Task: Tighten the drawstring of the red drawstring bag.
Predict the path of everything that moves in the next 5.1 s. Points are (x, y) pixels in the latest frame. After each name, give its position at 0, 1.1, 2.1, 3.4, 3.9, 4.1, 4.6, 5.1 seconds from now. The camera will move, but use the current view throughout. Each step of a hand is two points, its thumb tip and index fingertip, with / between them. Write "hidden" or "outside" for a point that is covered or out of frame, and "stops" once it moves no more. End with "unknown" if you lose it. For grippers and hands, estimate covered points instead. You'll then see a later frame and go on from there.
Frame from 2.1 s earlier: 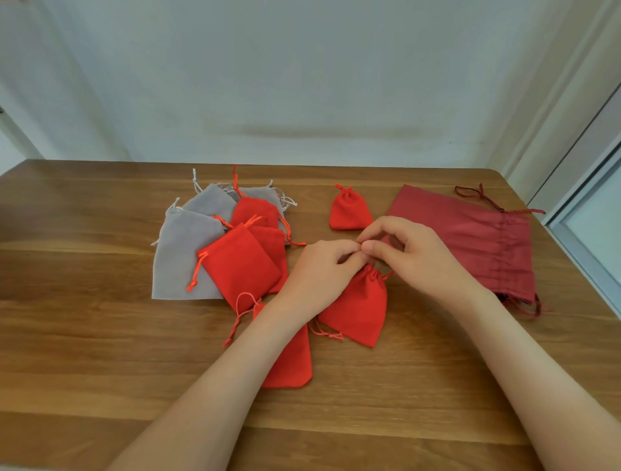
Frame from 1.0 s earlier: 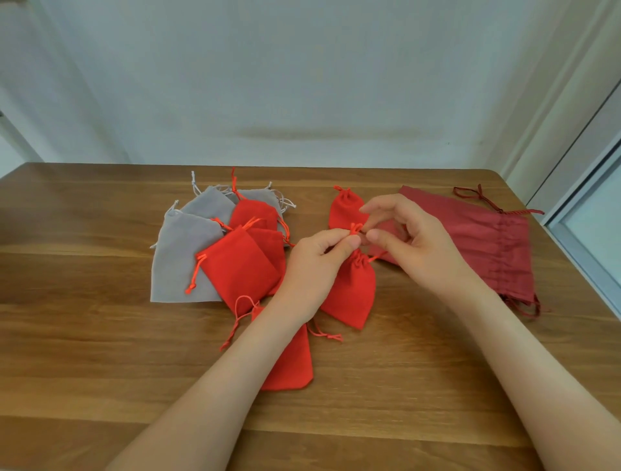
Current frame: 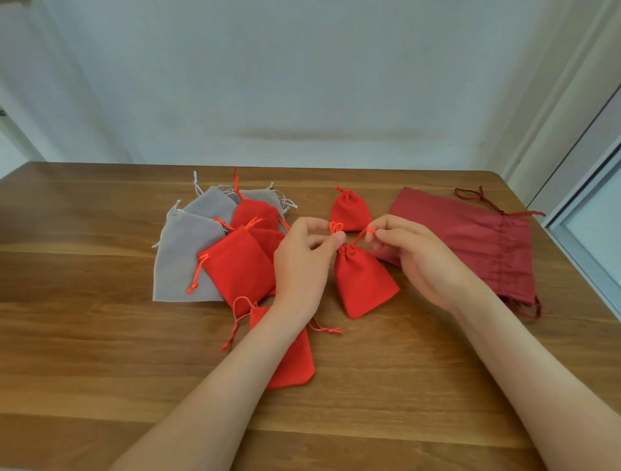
red velvet drawstring pouch: (363, 282) (366, 295) (371, 290) (365, 295) (365, 309) (364, 308) (375, 305) (370, 292)
left hand: (342, 231)/(335, 228) (363, 242)/(364, 239) (353, 240)/(363, 243) (357, 240)/(359, 241) (344, 266)/(347, 264) (343, 260)/(341, 253) (346, 263)/(348, 264) (348, 245)/(360, 240)
right hand: (373, 234)/(369, 244) (360, 244)/(361, 222) (361, 242)/(358, 240) (353, 249)/(349, 253) (350, 266)/(348, 269) (350, 263)/(346, 268) (351, 260)/(351, 264) (353, 245)/(350, 256)

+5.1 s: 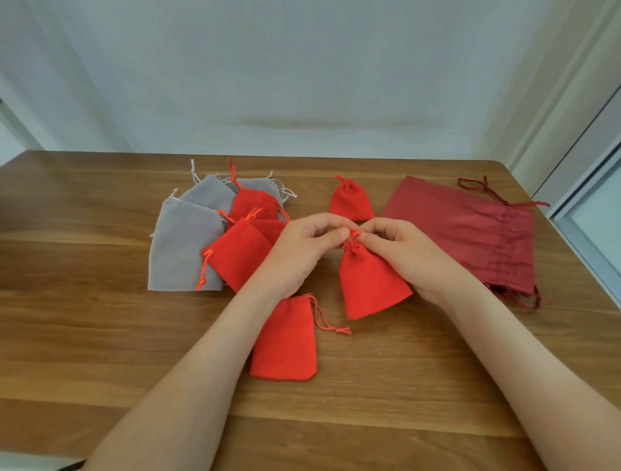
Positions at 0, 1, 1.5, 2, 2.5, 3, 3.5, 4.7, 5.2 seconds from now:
red velvet drawstring pouch: (369, 282) (368, 297) (360, 280) (354, 275) (345, 268) (352, 266) (346, 255) (348, 207) (348, 207)
small bright red drawstring pouch: (285, 339) (285, 339) (285, 339) (285, 339) (285, 339) (285, 339) (285, 339) (277, 375) (358, 312)
left hand: (347, 234)/(360, 230) (342, 253)/(347, 247) (349, 233)/(353, 236) (350, 223)/(354, 214) (349, 215)/(338, 212) (320, 226)/(337, 220) (327, 212)/(328, 218) (311, 234)/(310, 242) (346, 212)/(348, 237)
right hand: (352, 234)/(349, 246) (350, 252)/(346, 256) (362, 229)/(350, 233) (361, 224)/(360, 231) (357, 221)/(351, 230) (366, 223)/(365, 230) (348, 240)/(357, 211) (296, 309)/(315, 293) (359, 265)/(365, 253)

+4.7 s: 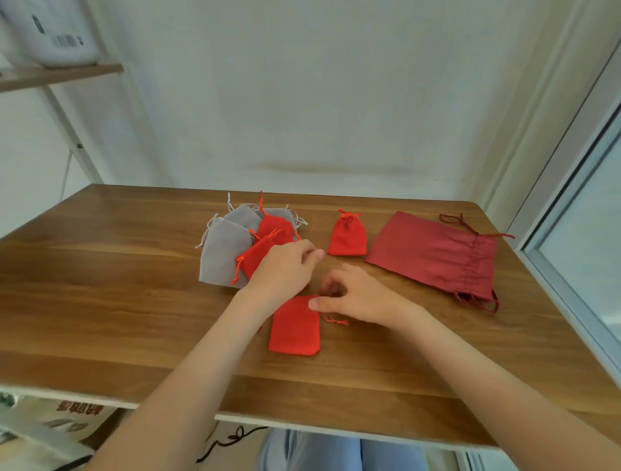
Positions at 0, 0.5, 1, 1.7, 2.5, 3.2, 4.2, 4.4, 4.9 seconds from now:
small bright red drawstring pouch: (296, 324) (347, 287) (371, 269) (368, 263) (348, 292) (352, 296) (360, 280) stops
left hand: (319, 248)/(318, 255) (346, 232)/(347, 252) (355, 237)/(334, 264) (336, 228)/(319, 253) (361, 250)/(356, 260) (366, 243)/(352, 264) (355, 240)/(365, 249) (367, 246)/(373, 252) (357, 247)/(362, 255)
right hand: (306, 304)/(320, 295) (355, 272)/(360, 264) (376, 245)/(374, 239) (413, 233)/(414, 218) (358, 263)/(372, 280) (356, 264)/(354, 267) (367, 246)/(357, 228) (367, 248)/(359, 236) (367, 256)/(369, 248)

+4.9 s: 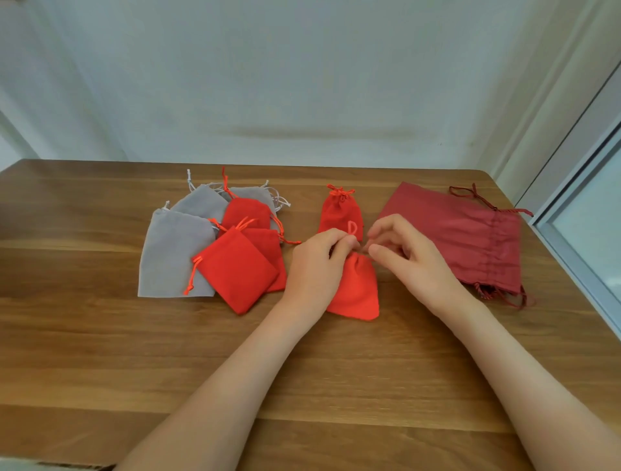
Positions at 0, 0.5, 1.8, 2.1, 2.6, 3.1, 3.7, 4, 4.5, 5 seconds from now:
small bright red drawstring pouch: (355, 287) (343, 276) (357, 298) (355, 294) (353, 289) (352, 285) (356, 293) stops
left hand: (352, 236)/(358, 245) (342, 222)/(351, 227) (373, 244)/(371, 264) (352, 233)/(355, 262) (353, 233)/(358, 251) (353, 229)/(349, 253) (356, 253)/(361, 248) (355, 252)/(361, 249) (356, 251)/(362, 247) (340, 247)/(348, 252)
right hand: (365, 248)/(368, 238) (375, 240)/(375, 252) (364, 256)/(348, 239) (361, 249)/(358, 244) (358, 247)/(356, 239) (352, 251)/(347, 255) (357, 254)/(346, 258) (358, 253)/(350, 258) stops

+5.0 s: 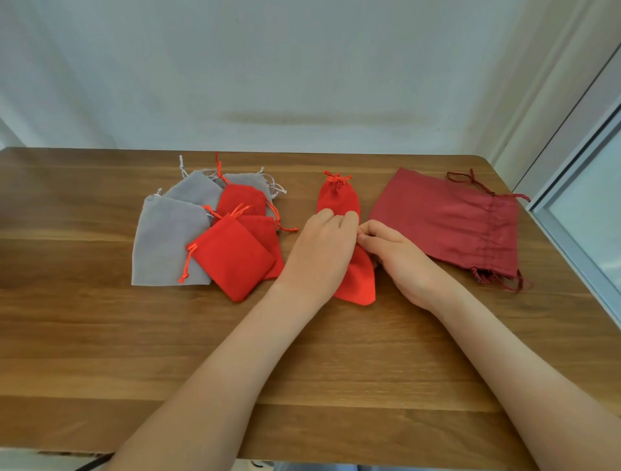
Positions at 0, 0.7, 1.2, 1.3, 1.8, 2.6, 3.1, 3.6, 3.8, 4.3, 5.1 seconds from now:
small bright red drawstring pouch: (357, 277) (356, 272) (354, 274) (352, 275) (348, 274) (346, 269) (364, 269) (360, 250) (351, 252) (337, 220) hidden
red pouch with satin cord: (232, 257) (232, 257) (232, 257) (232, 257) (232, 257) (232, 257) (232, 257) (232, 257) (232, 257) (255, 249) (292, 235)
left hand: (337, 233)/(346, 238) (349, 219)/(351, 230) (352, 226)/(353, 228) (354, 230)/(354, 229) (346, 227)/(346, 230) (349, 220)/(322, 210) (347, 217)/(339, 226) (335, 210)/(330, 225) (338, 201)/(327, 216) (245, 243)/(224, 224) (285, 195)/(291, 189)
right hand: (357, 235)/(350, 243) (360, 223)/(356, 247) (366, 222)/(357, 231) (368, 221)/(358, 233) (355, 236)/(348, 223) (361, 226)/(357, 231) (367, 223)/(360, 229) (384, 208)/(370, 212) (354, 233)/(362, 205) (343, 200)/(348, 179) (295, 201)/(283, 208)

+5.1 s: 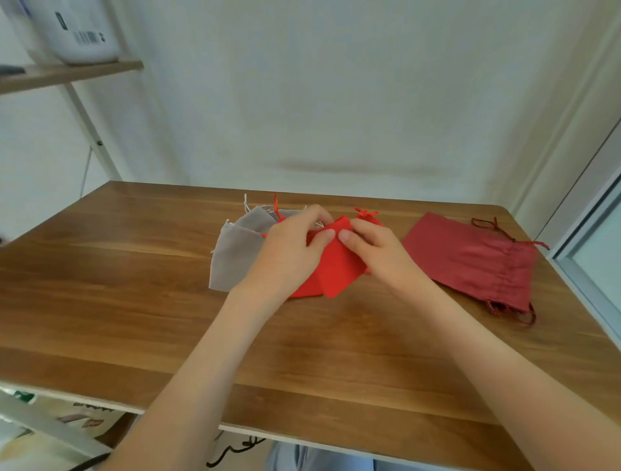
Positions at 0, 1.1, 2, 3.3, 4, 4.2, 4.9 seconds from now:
red pouch with satin cord: (336, 257) (376, 294) (389, 284) (375, 304) (377, 304) (373, 303) (376, 308)
left hand: (333, 227)/(337, 222) (356, 233)/(369, 252) (366, 229)/(374, 229) (387, 240)/(383, 263) (394, 261)/(396, 267) (388, 265)/(395, 266) (387, 271)/(385, 265)
right hand: (339, 232)/(329, 237) (398, 266)/(391, 266) (394, 247)/(388, 225) (386, 256)/(385, 251) (390, 254)/(388, 255) (396, 256)/(390, 256) (392, 265)/(390, 268)

